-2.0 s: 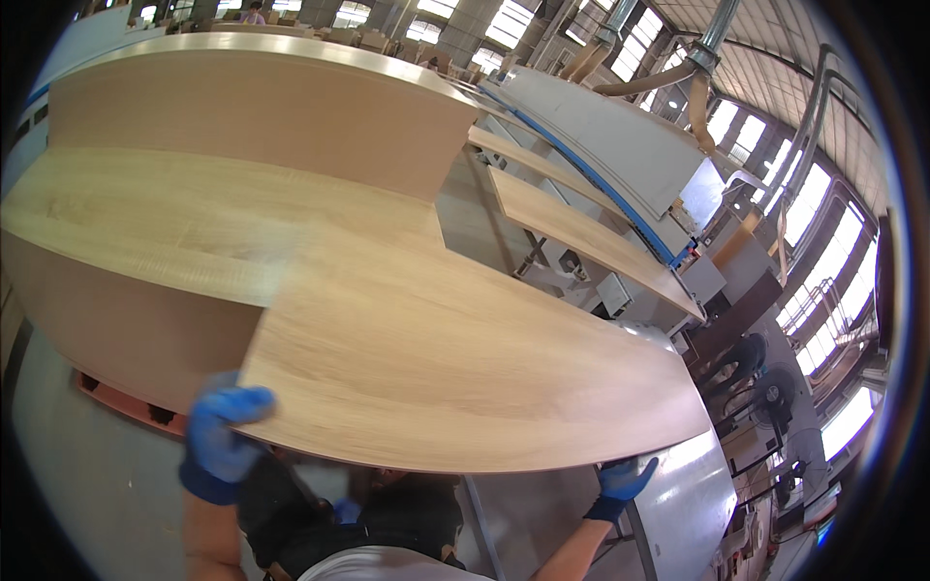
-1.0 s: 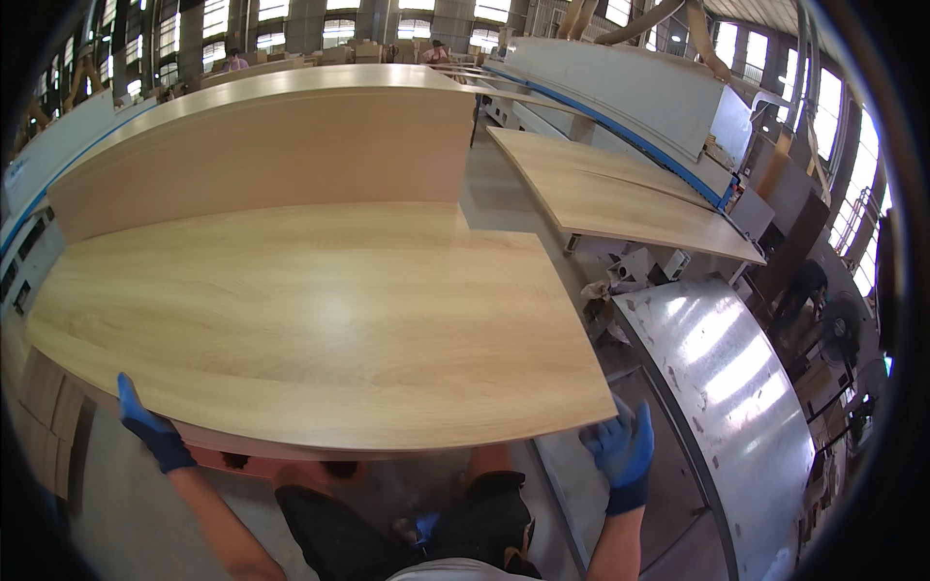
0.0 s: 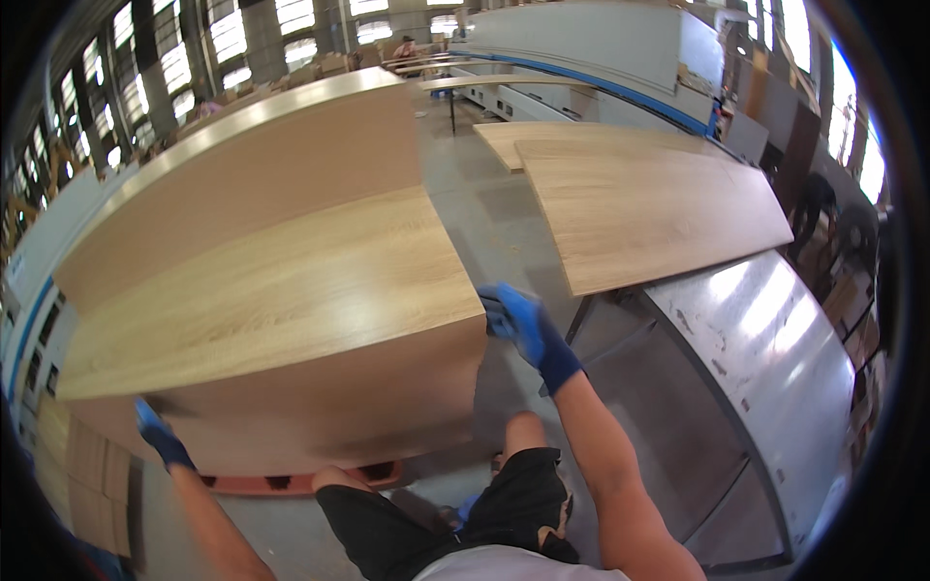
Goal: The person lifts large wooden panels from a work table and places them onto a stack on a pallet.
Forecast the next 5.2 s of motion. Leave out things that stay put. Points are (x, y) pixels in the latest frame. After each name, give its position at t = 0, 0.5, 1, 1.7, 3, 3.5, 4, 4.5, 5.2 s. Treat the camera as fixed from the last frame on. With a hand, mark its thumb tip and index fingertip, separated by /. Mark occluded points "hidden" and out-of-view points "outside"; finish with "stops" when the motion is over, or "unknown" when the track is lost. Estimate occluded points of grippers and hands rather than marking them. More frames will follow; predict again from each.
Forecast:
light oak wooden panel: (654, 215) (671, 214) (675, 330) (589, 317) (280, 318) (273, 290) (281, 292) stops
light oak wooden panel: (581, 134) (581, 134) (581, 134) (581, 134) (581, 134) (581, 134) (581, 134) (665, 223) (678, 320)
left hand: (139, 398)/(149, 400) (368, 455)/(374, 456) (529, 427)/(539, 421) (402, 398)/(411, 398) (124, 396)/(128, 389) (113, 378)/(119, 382) (123, 395)/(123, 387) (420, 428)/(428, 424) (641, 401)/(645, 384)
right hand: (505, 285)/(483, 292) (635, 270)/(603, 263) (674, 416)/(663, 397) (743, 393)/(712, 369) (575, 311)/(552, 313) (468, 268)/(462, 281) (501, 286)/(481, 294) (633, 293)/(620, 284) (702, 424)/(681, 396)

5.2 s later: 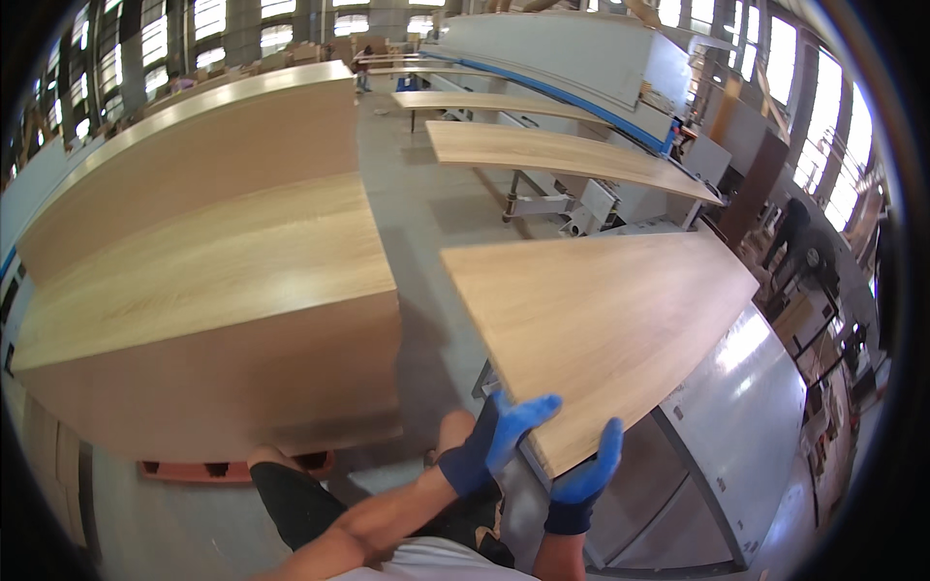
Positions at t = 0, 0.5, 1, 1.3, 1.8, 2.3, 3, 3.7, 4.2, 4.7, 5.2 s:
light oak wooden panel: (596, 320) (417, 320) (287, 296) (245, 292) (228, 276) (213, 260) (216, 261) (216, 261) (216, 261) hidden hidden
light oak wooden panel: (567, 153) (567, 153) (567, 153) (567, 153) (567, 153) (567, 153) (592, 239) (595, 321) (428, 304) (323, 307) (184, 273)
left hand: (554, 397)/(561, 381) (139, 360)/(167, 332) (72, 424)/(72, 396) (90, 390)/(98, 379) (54, 364)/(59, 361) (61, 346)/(68, 356) (261, 414)/(268, 409) (540, 419)/(549, 406) (159, 375)/(163, 378) (35, 387)/(44, 370) (73, 378)/(64, 379)
right hand: (622, 424)/(602, 397) (716, 369)/(689, 357) (321, 497)/(294, 472) (578, 368)/(549, 349) (465, 294)/(445, 303) (382, 264)/(391, 272) (578, 326)/(549, 312) (601, 420)/(584, 401) (704, 366)/(676, 345) (334, 465)/(314, 437) (550, 321)/(507, 309)

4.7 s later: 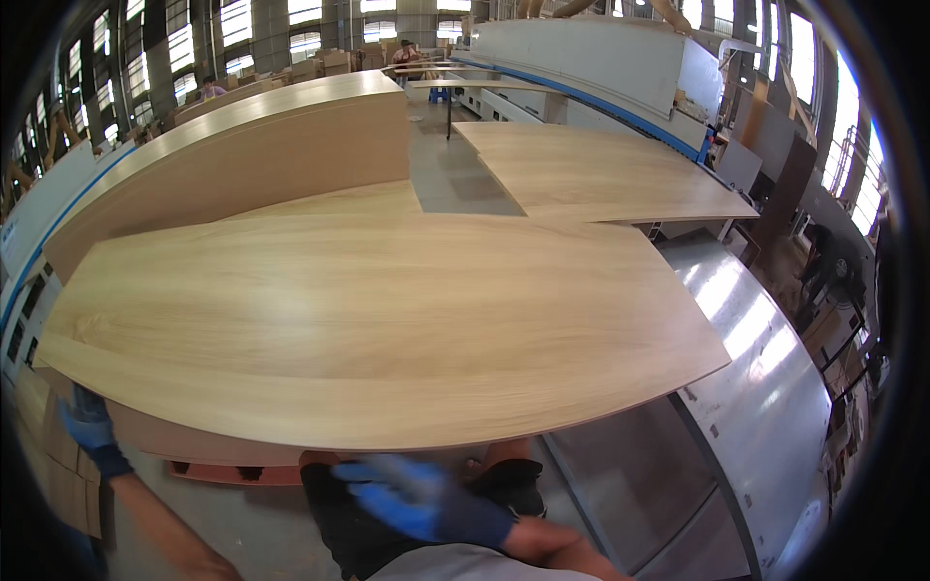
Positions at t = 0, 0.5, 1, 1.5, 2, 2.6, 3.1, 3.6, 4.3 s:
light oak wooden panel: (378, 320) (256, 305) (255, 271) (268, 274) (268, 274) (268, 274) (268, 274) hidden hidden
light oak wooden panel: (618, 182) (618, 182) (618, 182) (618, 182) (643, 254) (644, 347) (490, 323) (367, 326) (294, 286)
left hand: (63, 394)/(73, 376) (108, 389)/(97, 388) (94, 348)/(84, 355) (117, 372)/(109, 367) (409, 445)/(414, 437) (598, 423)/(604, 405) (209, 390)/(217, 371) (71, 402)/(70, 389) (116, 356)/(108, 356)
right hand: (402, 484)/(380, 457) (614, 343)/(572, 330) (458, 270)/(453, 280) (500, 303)/(484, 299) (636, 321)/(621, 308) (661, 429)/(642, 407) (750, 376)/(729, 358) (407, 461)/(389, 451) (582, 314)/(562, 308)

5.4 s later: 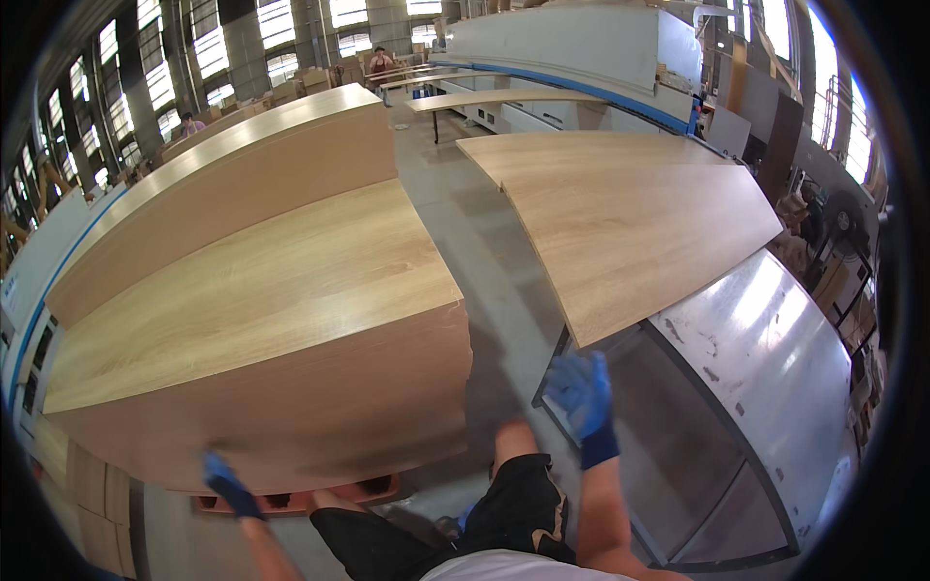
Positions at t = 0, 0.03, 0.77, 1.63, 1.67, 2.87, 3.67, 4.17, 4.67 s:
light oak wooden panel: (639, 240) (639, 240) (651, 324) (397, 351) (393, 345) (263, 287) (246, 292) stops
light oak wooden panel: (581, 150) (581, 150) (581, 150) (581, 150) (581, 150) (581, 150) (630, 233) (655, 308) (597, 292)
left hand: (211, 451)/(217, 448) (237, 454)/(245, 453) (594, 426)/(601, 411) (85, 431)/(83, 406) (78, 430)/(78, 408) (103, 382)/(108, 396) (330, 444)/(335, 439) (583, 410)/(593, 405) (465, 372)/(482, 366)
right hand: (601, 350)/(571, 345) (622, 351)/(587, 345) (655, 423)/(635, 405) (702, 365)/(682, 342) (663, 384)/(645, 360) (457, 253)/(458, 276) (614, 313)/(595, 307) (657, 402)/(642, 385) (753, 358)/(722, 338)

